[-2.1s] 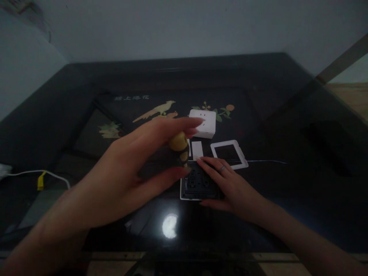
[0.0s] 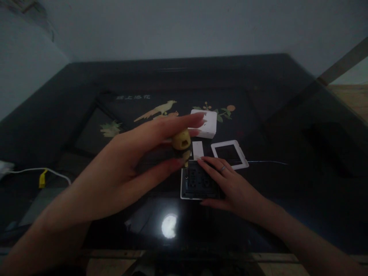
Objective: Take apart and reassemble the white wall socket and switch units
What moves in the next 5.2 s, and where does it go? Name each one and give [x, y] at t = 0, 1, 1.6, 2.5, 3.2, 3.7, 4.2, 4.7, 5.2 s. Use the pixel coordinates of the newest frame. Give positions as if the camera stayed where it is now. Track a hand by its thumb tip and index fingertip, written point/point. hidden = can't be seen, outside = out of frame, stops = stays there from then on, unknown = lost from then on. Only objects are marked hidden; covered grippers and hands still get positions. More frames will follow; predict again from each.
yellow and black screwdriver: [183, 147] [184, 150] [182, 158] [184, 173] [179, 165] [184, 159] [179, 159] [181, 156] [179, 162]
left hand: [181, 161]/[203, 125] [184, 162]/[207, 134] [183, 164]/[211, 136] [179, 177]/[208, 156] [185, 175]/[208, 145] [188, 171]/[211, 141] [181, 167]/[209, 129] [181, 165]/[208, 129] [180, 167]/[210, 139]

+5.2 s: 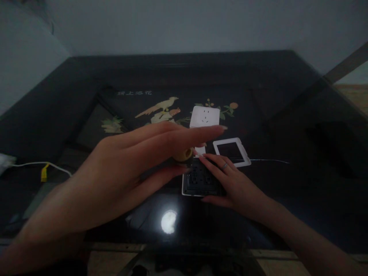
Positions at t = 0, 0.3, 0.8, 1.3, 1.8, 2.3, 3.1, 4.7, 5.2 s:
yellow and black screwdriver: [183, 156] [189, 154] [185, 150] [186, 148] [182, 158] [183, 152] [182, 147] [176, 157] [182, 157]
left hand: [184, 162]/[216, 134] [193, 165]/[214, 139] [187, 163]/[213, 126] [181, 158]/[209, 129] [181, 162]/[211, 136] [189, 163]/[208, 132] [184, 160]/[209, 123] [177, 165]/[206, 126] [187, 165]/[210, 139]

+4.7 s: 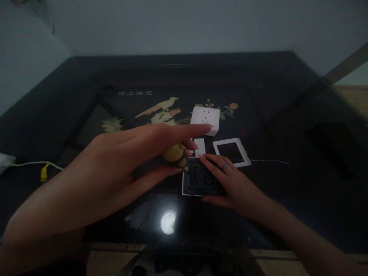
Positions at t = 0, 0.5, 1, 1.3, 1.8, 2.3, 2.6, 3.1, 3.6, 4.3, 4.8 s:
yellow and black screwdriver: [177, 156] [183, 157] [151, 113] [150, 122] [171, 139] [173, 145] stops
left hand: [178, 165]/[206, 126] [187, 165]/[211, 139] [156, 124]/[156, 89] [152, 123]/[153, 114] [171, 143]/[172, 135] [186, 192]/[197, 168] [186, 180]/[200, 169] [184, 180]/[198, 175] [179, 176]/[194, 172] [194, 182]/[196, 167] [194, 181]/[195, 172]
right hand: [203, 196]/[197, 158] [203, 196]/[199, 159] [203, 196]/[199, 159] [202, 197]/[198, 161] [203, 195]/[197, 168] [203, 190]/[197, 169] [204, 189]/[198, 170] [207, 194]/[202, 159] [205, 196]/[203, 155] [214, 184]/[209, 173] [215, 186]/[209, 173]

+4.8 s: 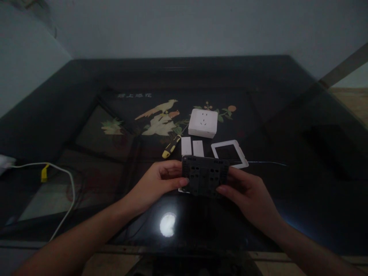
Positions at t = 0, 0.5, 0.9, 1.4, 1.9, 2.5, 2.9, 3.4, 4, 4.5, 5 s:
dark grey switch module: [204, 176] [205, 177] [207, 176] [205, 186] [193, 233] [203, 245] [205, 242] [202, 174] [198, 159] [164, 162] [165, 156]
left hand: [192, 183]/[192, 174] [192, 181]/[194, 175] [192, 181]/[195, 171] [191, 180]/[187, 171] [201, 219]/[208, 213] [211, 224]/[210, 236] [201, 208]/[195, 226] [136, 133]/[134, 138] [134, 135]/[134, 134] [163, 160]/[169, 151] [164, 160]/[166, 148]
right hand: [212, 187]/[206, 175] [211, 189]/[206, 177] [216, 182]/[211, 175] [210, 197]/[205, 184] [207, 227]/[197, 207] [202, 234]/[192, 208] [211, 225]/[194, 212] [220, 172]/[210, 160] [212, 159]/[209, 151] [184, 185]/[171, 171] [208, 157]/[199, 156]

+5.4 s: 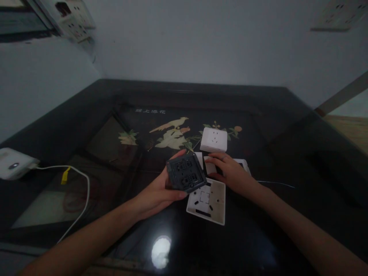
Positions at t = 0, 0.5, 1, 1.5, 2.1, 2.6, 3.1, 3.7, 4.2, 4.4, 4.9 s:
dark grey switch module: [186, 172] [189, 178] [183, 172] [178, 168] [182, 169] [184, 172] [183, 178] [185, 183] stops
white switch rocker: [210, 165] [218, 162] [213, 167] [201, 170] [204, 166] [206, 167] [207, 169] [193, 181] stops
left hand: [187, 197]/[184, 153] [182, 188]/[186, 153] [180, 192]/[184, 166] [184, 178]/[179, 160] [189, 186]/[189, 169] [187, 197]/[184, 158] [193, 209]/[176, 151] [197, 213]/[181, 154] [197, 215]/[182, 159] [196, 208]/[179, 160] [196, 211]/[182, 161]
right hand: [211, 173]/[203, 163] [221, 166]/[213, 153] [215, 173]/[208, 154] [204, 178]/[196, 160] [207, 176]/[198, 157] [208, 180]/[200, 158] [210, 186]/[204, 157] [199, 199]/[194, 163] [198, 219]/[192, 173] [190, 208]/[189, 170] [191, 208]/[187, 173]

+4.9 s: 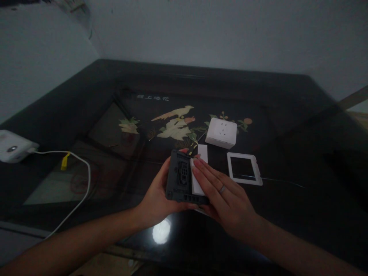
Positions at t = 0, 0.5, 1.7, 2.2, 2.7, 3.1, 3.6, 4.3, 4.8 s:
dark grey switch module: [186, 178] [189, 197] [248, 182] [245, 183] [239, 201] [239, 203] [239, 203] [241, 200] [237, 205]
white switch rocker: [198, 177] [206, 197] [259, 189] [249, 189] [251, 212] [251, 215] [251, 216] [252, 211] [248, 217]
white switch rocker: [202, 152] [202, 152] [200, 143] [215, 191] [223, 202] [225, 208] stops
left hand: [200, 210]/[186, 153] [200, 243]/[193, 160] [201, 158]/[195, 131] [213, 187]/[213, 176] [221, 206]/[220, 206] [219, 204]/[218, 207] [219, 208]/[216, 207] [216, 207]/[222, 214] [220, 205]/[219, 202]
right hand: [194, 205]/[192, 168] [211, 186]/[197, 166] [261, 185]/[253, 168] [246, 188]/[250, 172] [241, 212]/[240, 196] [240, 216]/[239, 194] [240, 219]/[240, 196] [240, 213]/[241, 194] [238, 217]/[237, 197]

